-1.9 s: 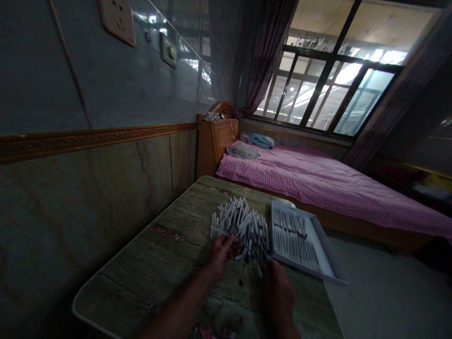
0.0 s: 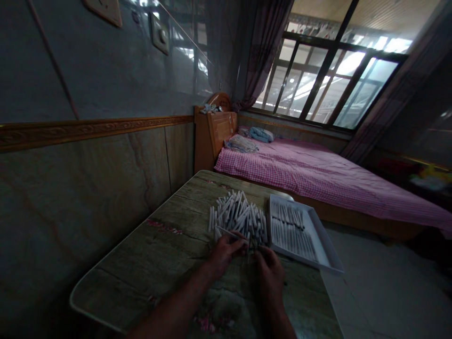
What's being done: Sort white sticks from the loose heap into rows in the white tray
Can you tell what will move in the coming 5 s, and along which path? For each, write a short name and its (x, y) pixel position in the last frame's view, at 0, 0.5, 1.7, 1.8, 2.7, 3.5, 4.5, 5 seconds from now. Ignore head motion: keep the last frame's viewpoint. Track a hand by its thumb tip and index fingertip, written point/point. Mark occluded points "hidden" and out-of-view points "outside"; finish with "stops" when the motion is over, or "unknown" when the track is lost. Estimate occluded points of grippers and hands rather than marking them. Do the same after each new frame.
left hand: (245, 241)/(242, 238) (250, 246)/(245, 243) (252, 252)/(248, 250) (251, 251)/(247, 248) (251, 251)/(248, 249) (249, 247)/(243, 243) unknown
right hand: (256, 252)/(256, 249) (255, 253)/(254, 251) (258, 253)/(253, 268) (257, 253)/(253, 265) (256, 252)/(252, 264) (251, 252)/(248, 263) (244, 255)/(242, 264) (252, 254)/(255, 249)

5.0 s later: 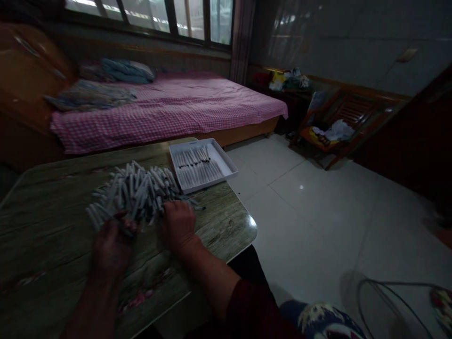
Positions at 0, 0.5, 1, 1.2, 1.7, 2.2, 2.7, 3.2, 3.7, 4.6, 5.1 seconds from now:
white stick: (138, 219) (144, 222) (149, 224) (152, 223) (157, 222) (161, 224) (161, 227) (164, 230) hidden hidden (218, 167)
left hand: (118, 215)/(128, 214) (131, 224)/(137, 219) (143, 240)/(149, 226) (142, 238)/(150, 226) (144, 238)/(152, 228) (150, 239)/(157, 229) (152, 240)/(159, 230) (153, 242)/(160, 238) (112, 245)/(124, 238) (127, 242)/(138, 229) (144, 238)/(149, 232)
right hand: (164, 215)/(165, 209) (188, 204)/(178, 196) (170, 217)/(166, 213) (174, 219)/(169, 218) (173, 222)/(169, 222) (176, 213)/(174, 212) (174, 219)/(166, 223) (175, 224)/(167, 228) (165, 224)/(159, 222) (199, 181)/(198, 184) (225, 168)/(223, 169)

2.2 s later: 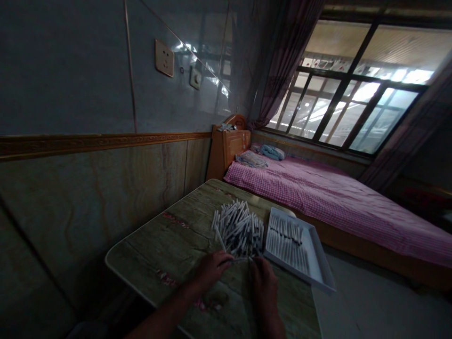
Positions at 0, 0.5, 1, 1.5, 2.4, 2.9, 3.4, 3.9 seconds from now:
white tray: (295, 247) (295, 247) (295, 247) (295, 247) (295, 247) (295, 247) (295, 246) (285, 239)
white stick: (240, 261) (239, 263) (240, 268) hidden hidden (310, 260) hidden hidden
left hand: (229, 264)/(235, 261) (230, 266)/(236, 264) (230, 268)/(234, 271) (222, 245)/(223, 246) (228, 251)/(230, 249) (232, 259)/(233, 258) (274, 323)/(285, 295) (253, 276)/(260, 269)
right hand: (254, 264)/(252, 261) (251, 268)/(244, 264) (250, 272)/(243, 269) (245, 264)/(242, 258) (288, 256)/(285, 258) (318, 268)/(314, 267) (326, 270)/(326, 265) (319, 268)/(314, 256)

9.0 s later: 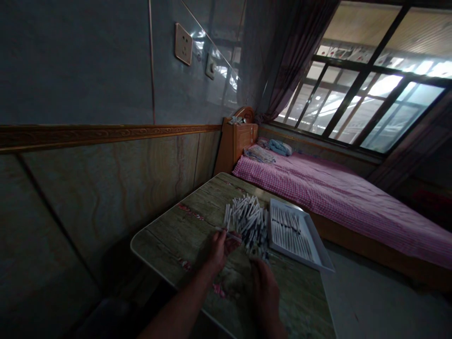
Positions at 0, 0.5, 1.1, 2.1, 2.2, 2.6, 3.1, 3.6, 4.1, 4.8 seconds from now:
white stick: (229, 234) (230, 234) (239, 239) (244, 240) (245, 240) (245, 241) stops
left hand: (229, 228)/(227, 231) (229, 228)/(227, 231) (240, 235)/(238, 238) (239, 236)/(236, 236) (240, 237)/(236, 236) (243, 239)/(237, 237) (244, 239)/(238, 237) (246, 241)/(238, 240) stops
right hand: (253, 269)/(247, 265) (260, 264)/(254, 257) (256, 256)/(251, 247) (262, 253)/(259, 248) (264, 253)/(262, 249) (260, 252)/(258, 249) (260, 253)/(257, 250) (258, 254)/(253, 253) (258, 253)/(254, 254) (255, 257)/(252, 253)

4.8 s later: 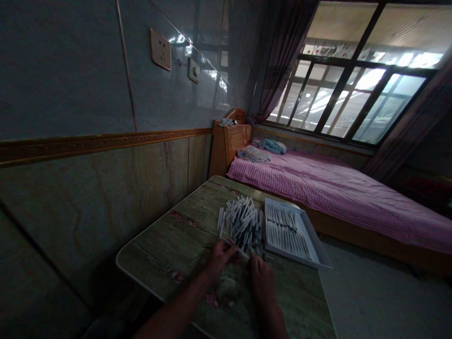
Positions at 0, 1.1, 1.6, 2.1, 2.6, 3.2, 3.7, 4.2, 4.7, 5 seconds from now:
white stick: (237, 249) (236, 249) (252, 240) (267, 239) (266, 238) (248, 240) (241, 245) (240, 245) (238, 250) (241, 254)
left hand: (238, 246)/(232, 245) (239, 247)/(233, 245) (254, 243)/(254, 243) (259, 226)/(256, 223) (256, 227)/(257, 225) (235, 234)/(234, 231) (229, 236)/(232, 237) (229, 239)/(233, 241) (230, 244)/(233, 247) (231, 246)/(235, 248)
right hand: (249, 260)/(246, 256) (247, 261)/(241, 262) (258, 252)/(252, 248) (269, 250)/(264, 246) (268, 249)/(262, 245) (257, 254)/(253, 247) (252, 257)/(247, 249) (252, 258)/(247, 249) (249, 260)/(243, 255) (250, 262)/(244, 259)

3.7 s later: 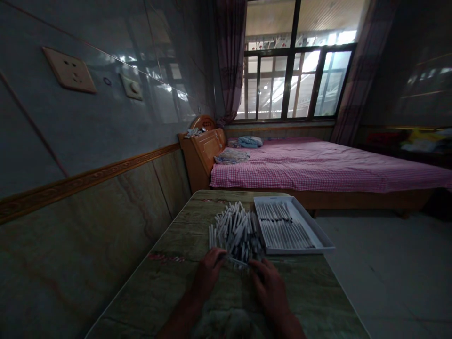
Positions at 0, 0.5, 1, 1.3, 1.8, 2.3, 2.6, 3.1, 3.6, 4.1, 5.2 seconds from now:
white stick: (239, 262) (239, 263) (238, 270) (242, 273) (271, 231) (289, 205) (286, 206) hidden hidden hidden hidden
white stick: hidden hidden hidden hidden hidden hidden hidden hidden hidden (230, 252) (207, 240)
left hand: (224, 257)/(227, 257) (225, 261)/(230, 261) (227, 267)/(232, 269) (228, 269)/(233, 270) (219, 252)/(219, 239) (216, 248)/(221, 240) (217, 248)/(222, 240) (214, 251)/(222, 245) (214, 252)/(220, 248) (229, 255)/(232, 248) (216, 241)/(217, 242)
right hand: (255, 272)/(247, 264) (255, 273)/(247, 264) (252, 277)/(244, 273) (253, 279)/(248, 277) (281, 236)/(276, 233) (294, 210)/(293, 209) (289, 209)/(290, 210) (257, 237)/(251, 237) (231, 251)/(230, 253) (245, 252)/(246, 250) (254, 261)/(248, 251)

